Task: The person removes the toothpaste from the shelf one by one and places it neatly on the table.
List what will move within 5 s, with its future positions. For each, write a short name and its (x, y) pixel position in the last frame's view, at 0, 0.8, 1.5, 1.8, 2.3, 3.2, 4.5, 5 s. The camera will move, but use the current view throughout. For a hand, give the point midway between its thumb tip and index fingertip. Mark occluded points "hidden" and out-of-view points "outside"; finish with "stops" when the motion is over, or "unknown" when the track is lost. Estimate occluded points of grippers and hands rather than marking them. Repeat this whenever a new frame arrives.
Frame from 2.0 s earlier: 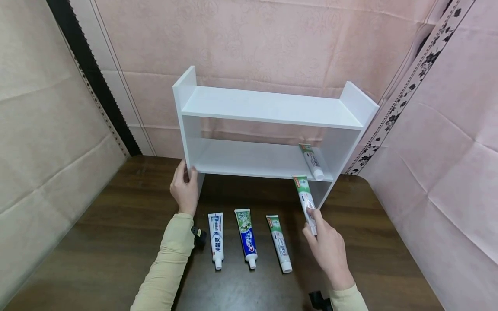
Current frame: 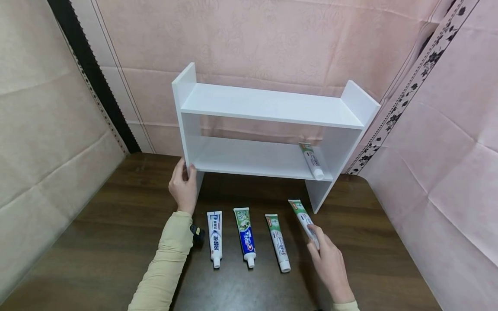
green and white toothpaste tube: (306, 224) (304, 231) (304, 235) (304, 237) stops
right hand: (308, 233) (305, 238) (304, 242) (303, 244) (301, 247) (307, 237) (308, 185) (306, 168)

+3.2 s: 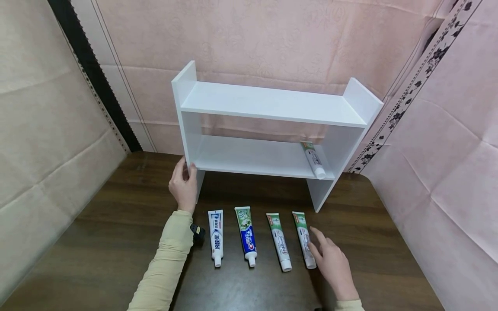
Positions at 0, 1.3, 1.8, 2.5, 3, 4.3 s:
right hand: (308, 236) (310, 185) (307, 167) (307, 167) (311, 169) (310, 169)

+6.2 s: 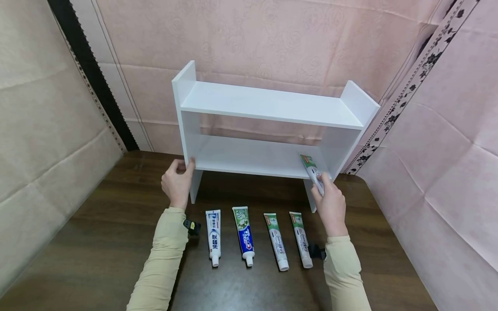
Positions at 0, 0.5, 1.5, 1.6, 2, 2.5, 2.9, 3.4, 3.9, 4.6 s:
green and white toothpaste tube: (314, 174) (316, 176) (319, 182) (319, 183) (321, 188) (323, 191) (326, 197) (331, 206) (332, 224) (329, 237)
right hand: (315, 183) (317, 186) (320, 193) (320, 194) (322, 200) (324, 205) (326, 210) (331, 218) (332, 233) (331, 243)

